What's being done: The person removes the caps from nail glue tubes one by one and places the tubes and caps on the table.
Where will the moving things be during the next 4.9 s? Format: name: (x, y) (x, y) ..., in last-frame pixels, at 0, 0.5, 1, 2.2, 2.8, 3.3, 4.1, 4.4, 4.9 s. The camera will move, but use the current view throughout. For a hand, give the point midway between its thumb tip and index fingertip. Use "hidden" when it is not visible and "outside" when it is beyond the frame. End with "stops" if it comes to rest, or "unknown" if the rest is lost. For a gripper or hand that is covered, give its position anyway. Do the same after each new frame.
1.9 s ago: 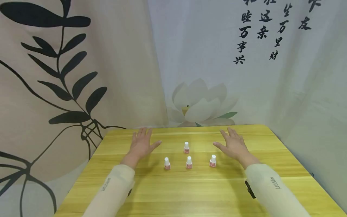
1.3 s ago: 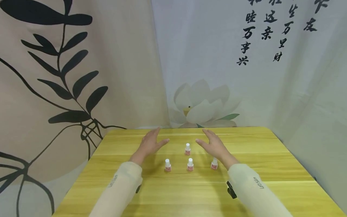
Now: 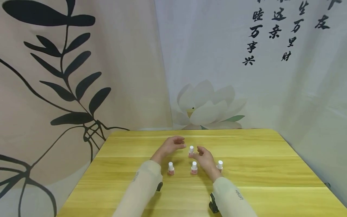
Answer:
left hand: (182, 142) (183, 144) (184, 146) (189, 148) stops

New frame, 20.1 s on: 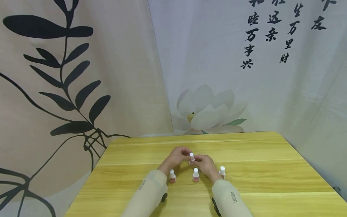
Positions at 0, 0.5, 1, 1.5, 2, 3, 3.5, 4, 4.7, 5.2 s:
white nail glue cap with brush: (191, 155) (192, 155) (192, 155) (192, 155) (192, 155) (191, 151) (189, 150) (188, 150) (186, 151) (185, 152)
left hand: (189, 156) (190, 156) (189, 156) (189, 156) (190, 156) (188, 152) (187, 151) (186, 151) (184, 152) (182, 152)

